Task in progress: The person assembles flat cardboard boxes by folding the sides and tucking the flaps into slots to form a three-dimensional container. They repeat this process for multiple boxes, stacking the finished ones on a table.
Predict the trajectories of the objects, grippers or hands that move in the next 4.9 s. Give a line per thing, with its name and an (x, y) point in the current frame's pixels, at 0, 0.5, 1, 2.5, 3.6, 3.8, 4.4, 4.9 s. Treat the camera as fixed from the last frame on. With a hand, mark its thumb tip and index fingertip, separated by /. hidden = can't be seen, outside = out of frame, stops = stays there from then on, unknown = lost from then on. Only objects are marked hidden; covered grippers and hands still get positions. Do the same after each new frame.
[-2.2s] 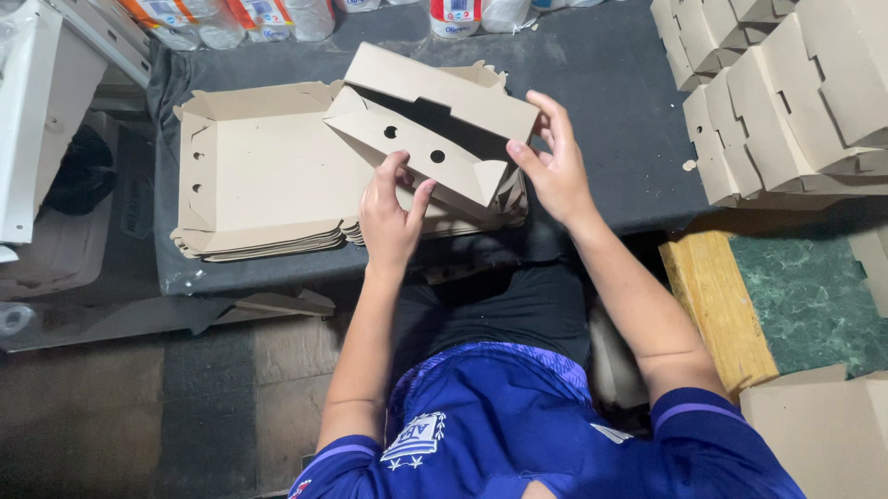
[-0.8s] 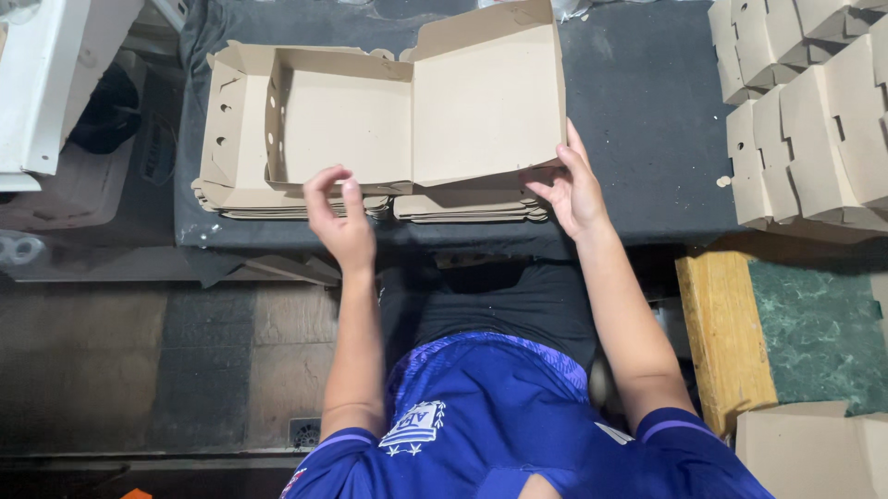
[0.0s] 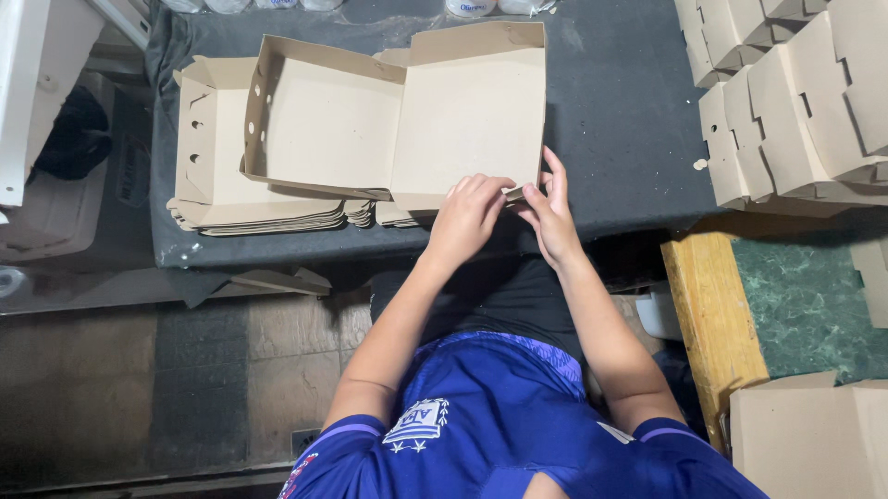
brown cardboard clamshell box: (400, 122) (393, 126) (393, 135) (393, 140) (400, 126) (390, 130) (375, 138) (380, 136)
left hand: (505, 198)/(514, 186) (508, 154)/(510, 136) (494, 49)/(500, 45) (503, 54)/(504, 63) (364, 187)/(368, 189) (359, 186)/(361, 186) (347, 194)/(353, 186) (355, 177)/(353, 180)
right hand: (526, 185)/(546, 150) (544, 205)/(555, 162) (541, 230)/(548, 183) (544, 238)/(552, 188) (562, 154)/(579, 117) (501, 170)/(501, 143) (394, 248)/(380, 226) (412, 240)/(409, 215)

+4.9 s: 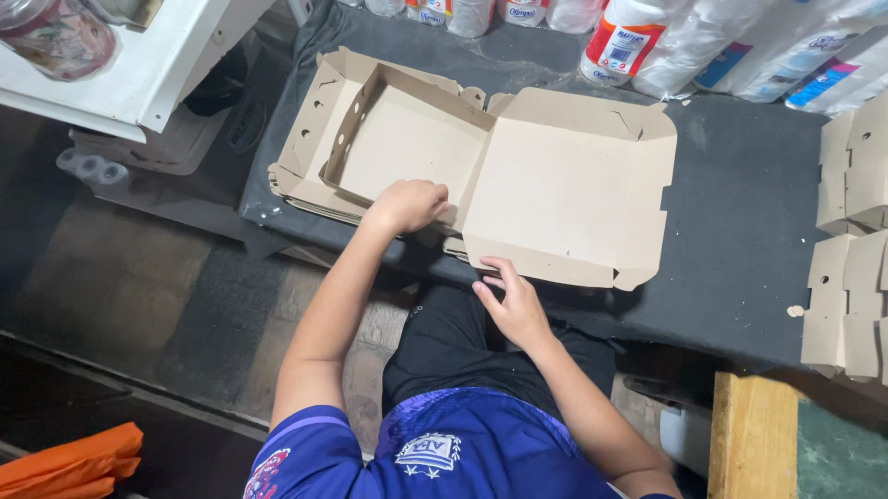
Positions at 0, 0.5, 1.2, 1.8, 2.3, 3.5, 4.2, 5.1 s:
brown cardboard clamshell box: (481, 173) (480, 166) (483, 166) (476, 163) (461, 165) (456, 153) stops
left hand: (444, 203)/(440, 204) (464, 115)/(474, 107) (470, 102)/(475, 105) (458, 97)/(471, 95) (394, 94)/(399, 78) (320, 93)/(315, 71) (306, 133)/(303, 129) (293, 119)/(295, 121)
right hand: (477, 285)/(483, 259) (488, 280)/(489, 253) (502, 277)/(503, 242) (489, 273)/(491, 236) (462, 262)/(462, 230) (443, 200)/(439, 189) (446, 205)/(441, 190) (432, 215)/(423, 212)

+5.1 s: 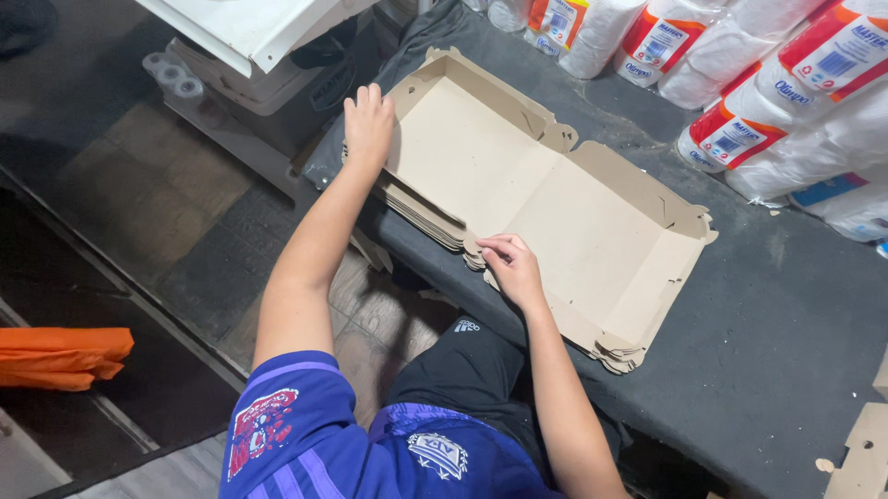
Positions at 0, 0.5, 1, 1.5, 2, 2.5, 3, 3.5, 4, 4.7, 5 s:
brown cardboard clamshell box: (530, 198) (530, 196) (529, 199) (530, 196) (525, 196) (528, 199) (528, 206) (538, 204) (545, 207) (545, 222) (545, 222)
left hand: (383, 110)/(384, 111) (408, 104)/(416, 90) (414, 104)/(423, 81) (426, 133)/(415, 119) (425, 200)/(395, 144) (425, 199)/(413, 152) (550, 283)/(553, 256) (567, 315)/(570, 275) (568, 318)/(572, 278) (638, 405)/(654, 387) (658, 454)/(676, 445)
right hand: (485, 249)/(477, 243) (486, 250)/(477, 245) (486, 251)/(477, 245) (485, 252)/(478, 245) (485, 253)/(479, 243) (492, 254)/(487, 240) (586, 286)/(587, 271) (596, 319)/(612, 300) (600, 323)/(615, 301) (800, 450)/(845, 447) outside

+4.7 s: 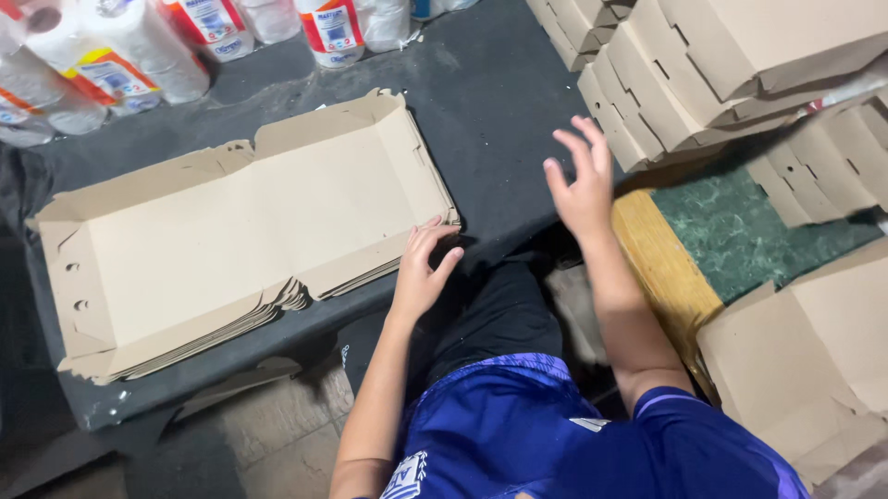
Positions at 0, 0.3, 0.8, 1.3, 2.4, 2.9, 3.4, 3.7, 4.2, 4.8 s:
brown cardboard clamshell box: (261, 229) (261, 229) (261, 229) (261, 229) (262, 229) (310, 202) (367, 190) (192, 252) stops
brown cardboard clamshell box: (777, 39) (777, 39) (759, 57) (771, 53) (478, 106) (539, 76) (559, 78) (520, 86) (381, 154) (355, 168)
stack of flat cardboard box blanks: (280, 302) (280, 302) (280, 302) (280, 302) (285, 300) (333, 283) (385, 260) (371, 278) stops
left hand: (464, 251)/(460, 229) (501, 263)/(503, 244) (502, 268)/(504, 250) (491, 265)/(492, 244) (407, 243)/(411, 230) (449, 214)/(454, 199) (501, 209)/(505, 201) (505, 226)/(506, 197) (437, 196)/(413, 158) (412, 215)/(366, 175)
right hand: (549, 163)/(556, 135) (700, 110)/(742, 73) (714, 95)/(769, 49) (725, 89)/(817, 43) (538, 155)/(573, 111) (588, 144)/(637, 102) (590, 157)/(648, 111) (569, 160)/(616, 108) (467, 183)/(475, 129) (437, 143)/(427, 107)

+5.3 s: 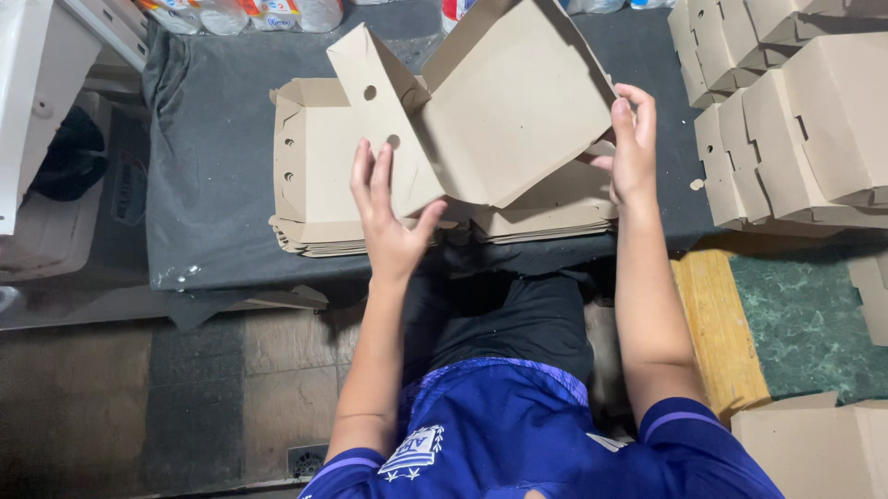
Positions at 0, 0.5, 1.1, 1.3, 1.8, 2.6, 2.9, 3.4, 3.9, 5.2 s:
brown cardboard clamshell box: (461, 118) (442, 132) (457, 137) (462, 132) (448, 138) (442, 150) (449, 147) (447, 139) (471, 123) (448, 137)
left hand: (442, 202)/(385, 149) (383, 198)/(350, 184) (581, 204)/(585, 180) (585, 192)/(594, 179) (553, 115)/(548, 102) (525, 41)/(532, 33) (524, 46)/(533, 41) (512, 57)/(516, 36) (479, 142)/(471, 146) (439, 194)/(435, 189)
right hand: (619, 102)/(614, 90) (616, 142)/(607, 126) (615, 167)/(619, 137) (613, 172)/(620, 140) (634, 176)/(622, 142) (645, 210)/(624, 175) (660, 213)/(630, 193) (653, 185)/(630, 169) (644, 185)/(637, 165) (448, 219)/(445, 207)

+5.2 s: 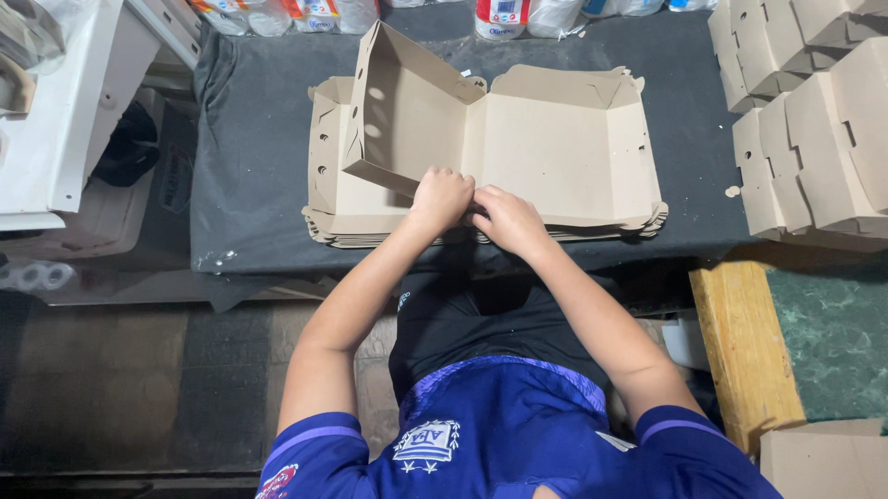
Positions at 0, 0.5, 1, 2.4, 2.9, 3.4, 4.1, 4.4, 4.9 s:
left hand: (468, 195)/(464, 190) (458, 194)/(453, 188) (452, 146)/(447, 142) (457, 92)/(452, 93) (454, 96)/(449, 99) (390, 90)/(391, 72) (328, 117)/(335, 109) (328, 115)/(333, 109) (325, 138)/(316, 115)
right hand: (475, 219)/(473, 208) (470, 214)/(464, 202) (463, 220)/(459, 207) (462, 228)/(455, 212) (461, 228)/(454, 211) (456, 219)/(448, 205) (445, 190)/(439, 183) (446, 193)/(439, 182) (434, 212)/(439, 183)

